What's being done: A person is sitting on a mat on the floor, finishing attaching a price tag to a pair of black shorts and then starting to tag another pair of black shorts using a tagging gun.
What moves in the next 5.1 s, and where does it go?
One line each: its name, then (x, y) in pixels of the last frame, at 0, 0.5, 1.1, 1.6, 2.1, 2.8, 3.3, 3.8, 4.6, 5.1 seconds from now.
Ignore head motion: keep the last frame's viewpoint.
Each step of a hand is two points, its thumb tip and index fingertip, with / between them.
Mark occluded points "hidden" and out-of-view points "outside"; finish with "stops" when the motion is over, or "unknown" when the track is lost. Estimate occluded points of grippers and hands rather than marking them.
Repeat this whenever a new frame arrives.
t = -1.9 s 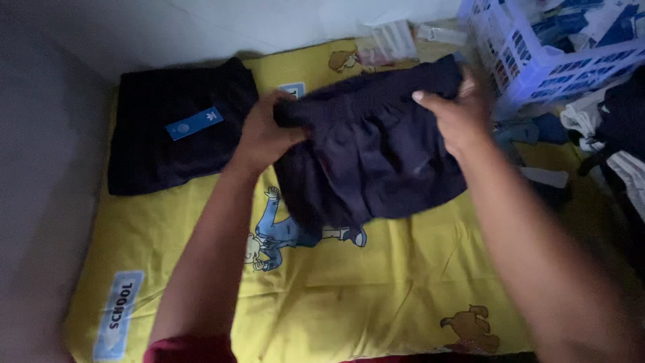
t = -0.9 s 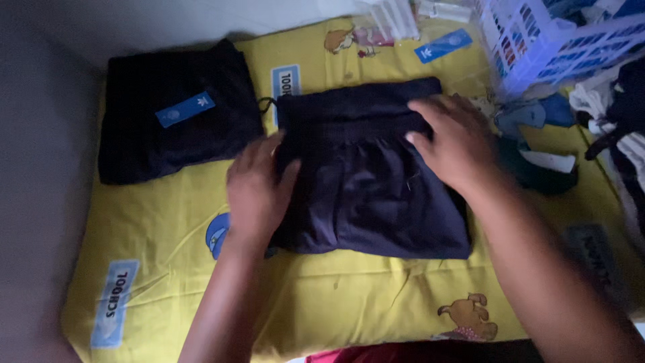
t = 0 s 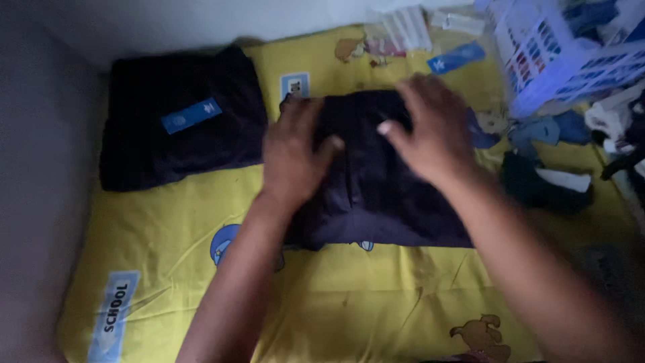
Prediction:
blue price tag: (457, 57) (457, 57) (457, 57) (457, 57) (457, 57) (457, 57) (457, 57) (457, 57) (444, 63) (420, 82)
left hand: (339, 142)/(323, 101) (362, 185)/(331, 165) (318, 162)/(321, 164) (314, 163)/(327, 160) (343, 164)/(339, 170) (343, 164)/(341, 162) (340, 154)/(345, 157) stops
right hand: (385, 127)/(394, 86) (373, 148)/(387, 108) (352, 176)/(348, 159) (356, 162)/(354, 154) (355, 163)/(355, 153) (362, 162)/(363, 153) (359, 162)/(362, 153) (360, 163)/(359, 153) (434, 77)/(455, 66) (454, 76)/(444, 91)

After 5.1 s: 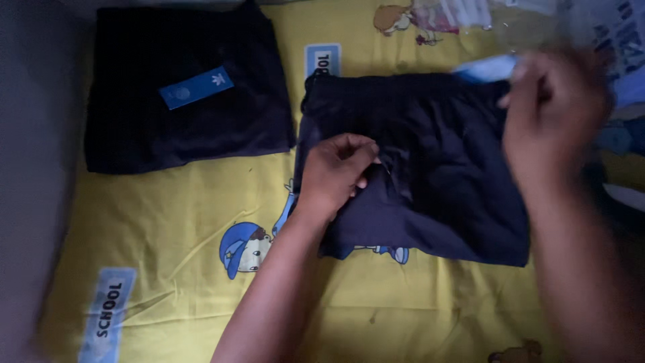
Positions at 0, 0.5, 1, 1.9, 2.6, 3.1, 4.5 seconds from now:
blue price tag: (489, 70) (419, 177) (421, 165) (419, 168) (419, 165) (413, 163) (402, 156)
green tagging gun: (625, 207) (625, 207) (625, 207) (625, 207) (590, 194) (456, 194) (432, 189)
left hand: (373, 145)/(376, 151) (379, 155)/(381, 150) (382, 156)/(381, 150) (390, 164)/(389, 150) (382, 163)/(380, 155) (388, 165)/(389, 155) (389, 168)/(370, 115)
right hand: (536, 66)/(516, 84) (432, 164)/(446, 141) (436, 157)/(444, 136) (429, 159)/(435, 139) (594, 224)/(601, 160) (446, 193)/(446, 165) (428, 181)/(423, 161)

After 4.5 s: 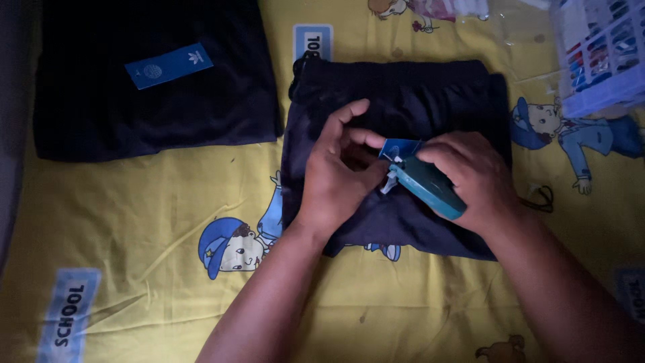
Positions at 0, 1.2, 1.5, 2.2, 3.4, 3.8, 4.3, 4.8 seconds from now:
blue price tag: (400, 150) (407, 157) (409, 160) (409, 163) (411, 167) (415, 168) (414, 166) (420, 164)
green tagging gun: (427, 186) (446, 180) (446, 180) (442, 182) (442, 184) (448, 186) stops
left hand: (382, 162)/(364, 104) (388, 159)/(359, 86) (389, 158)/(368, 87) (396, 160)/(361, 88) (401, 170)/(381, 89) (404, 174)/(385, 95) (404, 174)/(383, 94) (402, 172)/(379, 94)
right hand: (421, 176)/(416, 156) (417, 173)/(422, 153) (416, 178)/(422, 159) (413, 177)/(423, 163) (413, 177)/(423, 165) (416, 179)/(433, 175) (413, 174)/(426, 180) (417, 178)/(423, 174)

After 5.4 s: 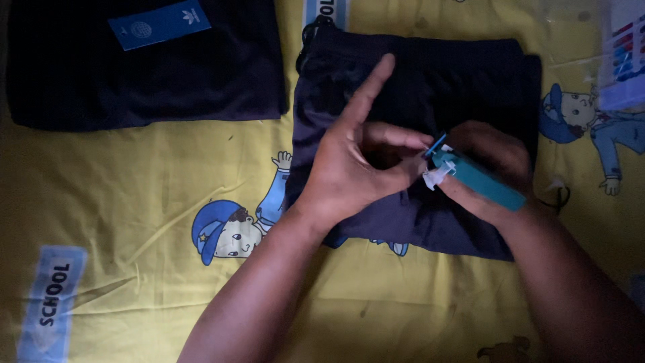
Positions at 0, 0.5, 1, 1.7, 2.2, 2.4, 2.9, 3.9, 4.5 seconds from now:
black shorts: (415, 145) (414, 145) (416, 146) (405, 145) (414, 137) (401, 132) (270, 71) (172, 26) (172, 31)
blue price tag: (435, 144) (428, 137) (429, 141) (428, 139) (429, 136) (430, 131) (254, 83) (108, 8) (131, 32)
green tagging gun: (479, 180) (486, 150) (502, 147) (582, 117) (591, 120) stops
left hand: (427, 162)/(386, 60) (414, 142)/(364, 65) (400, 138)/(352, 69) (326, 121)/(291, 101) (343, 132)/(332, 110) (321, 130)/(318, 74) (111, 61)/outside (51, 6)/outside (159, 103)/(73, 41)
right hand: (430, 163)/(443, 161) (458, 164)/(442, 161) (490, 155)/(462, 144) (569, 151)/(606, 111) (469, 125)/(522, 105) (468, 120)/(489, 127) (338, 41)/(357, 45) (138, 40)/outside (205, 97)/(206, 7)

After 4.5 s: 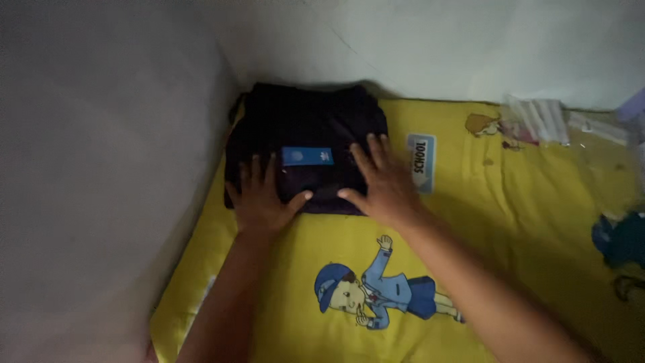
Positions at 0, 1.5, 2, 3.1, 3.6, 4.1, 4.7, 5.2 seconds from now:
black shorts with red logo: hidden outside outside outside outside outside (643, 359) (547, 353)
left hand: (311, 194)/(273, 155) (579, 319)/(589, 292) (629, 321)/(637, 320) outside outside outside (484, 295)/(487, 280) (434, 334)/(414, 273)
right hand: (339, 194)/(352, 145) outside outside outside outside outside outside outside/(548, 339)

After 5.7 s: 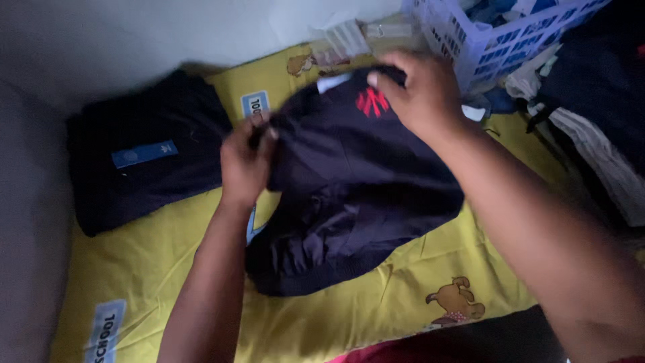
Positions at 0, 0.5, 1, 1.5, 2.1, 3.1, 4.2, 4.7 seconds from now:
green tagging gun: (476, 109) (476, 109) (476, 109) (428, 108) (452, 108) stops
black shorts with red logo: (353, 182) (332, 174) (337, 174) (323, 179) (321, 177) (321, 168) (304, 129) (303, 109)
left hand: (274, 130)/(273, 117) (292, 170)/(273, 178) (281, 171)/(277, 169) (245, 222)/(218, 198) (250, 187)/(234, 168) (240, 177)/(225, 153) (200, 108)/(192, 98) (222, 188)/(224, 168)
right hand: (370, 77)/(378, 59) (405, 157)/(424, 152) (401, 154)/(404, 147) (418, 146)/(427, 104) (355, 173)/(370, 150) (394, 103)/(409, 99) (373, 44)/(372, 31) (416, 119)/(406, 102)

